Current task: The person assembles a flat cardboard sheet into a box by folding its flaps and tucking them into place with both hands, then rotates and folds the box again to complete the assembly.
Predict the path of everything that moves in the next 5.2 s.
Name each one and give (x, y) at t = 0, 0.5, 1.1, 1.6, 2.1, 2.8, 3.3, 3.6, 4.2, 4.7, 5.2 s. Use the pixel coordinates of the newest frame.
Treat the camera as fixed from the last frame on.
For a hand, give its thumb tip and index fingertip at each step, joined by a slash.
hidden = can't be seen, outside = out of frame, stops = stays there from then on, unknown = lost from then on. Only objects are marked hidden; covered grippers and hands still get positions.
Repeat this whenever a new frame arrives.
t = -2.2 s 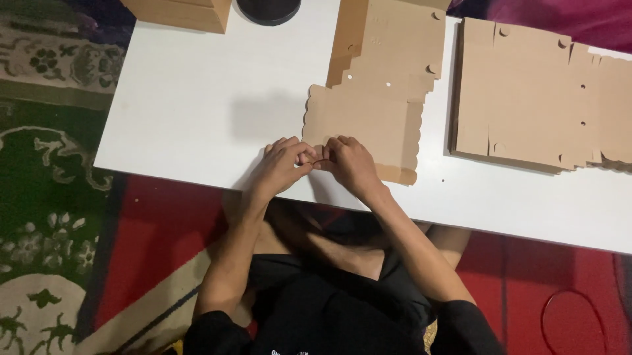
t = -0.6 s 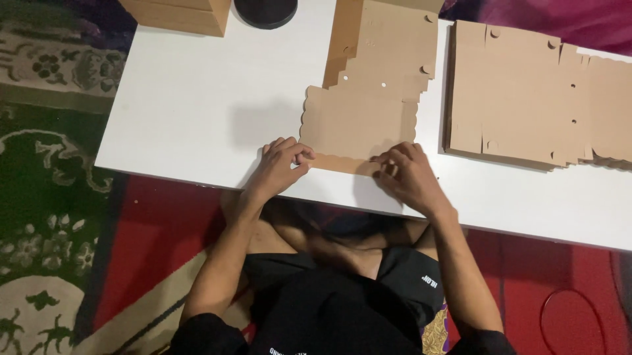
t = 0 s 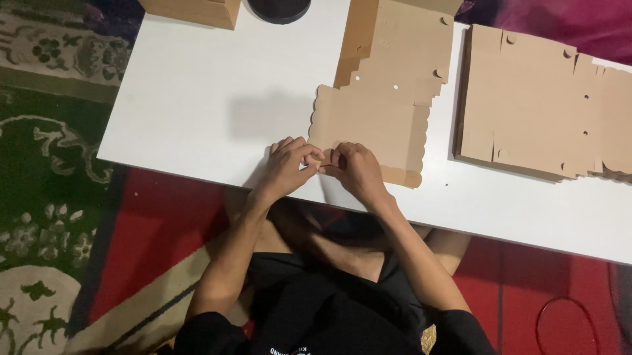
right hand: (324, 174)/(335, 166) (322, 172)/(332, 165) (337, 178)/(355, 164) (385, 182)/(404, 176) (407, 185)/(415, 179) (325, 170)/(337, 162) (327, 175)/(337, 162) (336, 178)/(347, 164) (373, 185)/(388, 172) (401, 190)/(415, 183) (385, 183)/(392, 175)

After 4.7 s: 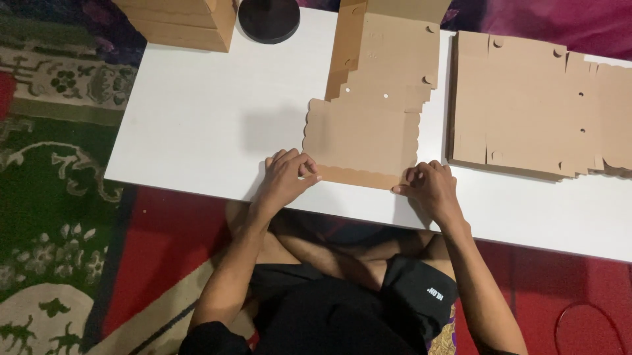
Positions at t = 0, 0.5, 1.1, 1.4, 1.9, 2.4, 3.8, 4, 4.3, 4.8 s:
right hand: (396, 193)/(408, 185) (377, 186)/(383, 177) (322, 180)/(329, 171) (322, 181)/(332, 171) (331, 184)/(344, 174) (367, 185)/(383, 177) (319, 179)/(329, 174) (319, 180)/(328, 174) (325, 183)/(337, 176) (339, 184)/(352, 176)

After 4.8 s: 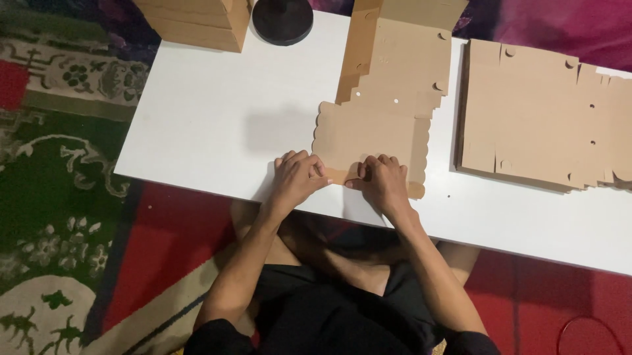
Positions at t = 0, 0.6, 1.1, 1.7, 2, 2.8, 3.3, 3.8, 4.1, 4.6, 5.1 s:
right hand: (348, 188)/(363, 181) (395, 194)/(410, 188) (405, 194)/(413, 189) (332, 187)/(338, 183) (331, 185)/(340, 181) (367, 191)/(380, 185) (404, 197)/(416, 194) (383, 193)/(388, 186) (330, 180)/(337, 178) (326, 183)/(336, 176) (333, 186)/(344, 178)

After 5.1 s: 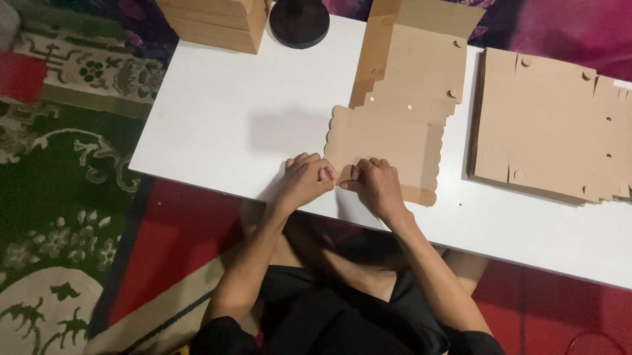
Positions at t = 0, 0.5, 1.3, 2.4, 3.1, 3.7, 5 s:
right hand: (344, 189)/(355, 182) (349, 190)/(360, 184) (410, 198)/(421, 197) (343, 189)/(349, 183) (347, 189)/(358, 184) (385, 195)/(396, 189) (425, 203)/(429, 199)

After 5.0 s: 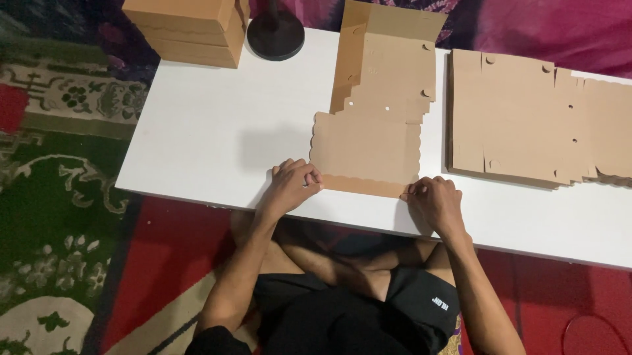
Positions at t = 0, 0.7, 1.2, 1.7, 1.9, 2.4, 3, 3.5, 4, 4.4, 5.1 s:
right hand: (410, 199)/(413, 195) (326, 187)/(326, 182) (331, 191)/(336, 184) (337, 192)/(346, 184) (344, 191)/(353, 184) (384, 196)/(396, 187) (403, 195)/(414, 187) (328, 188)/(331, 184) (330, 189)/(337, 184) (343, 192)/(350, 188) (372, 194)/(382, 188)

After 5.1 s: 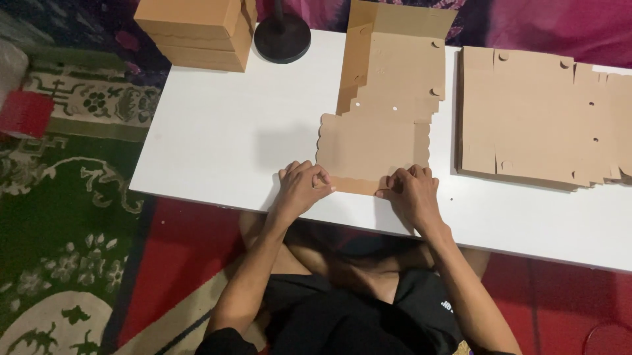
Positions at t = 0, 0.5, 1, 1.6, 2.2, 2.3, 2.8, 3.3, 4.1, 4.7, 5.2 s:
right hand: (382, 196)/(392, 191) (405, 197)/(414, 194) (411, 198)/(418, 197) (335, 187)/(338, 184) (340, 194)/(346, 189) (342, 194)/(349, 190) (373, 193)/(380, 189) (400, 196)/(409, 192) (400, 194)/(408, 189) (334, 190)/(338, 187) (344, 193)/(353, 189)

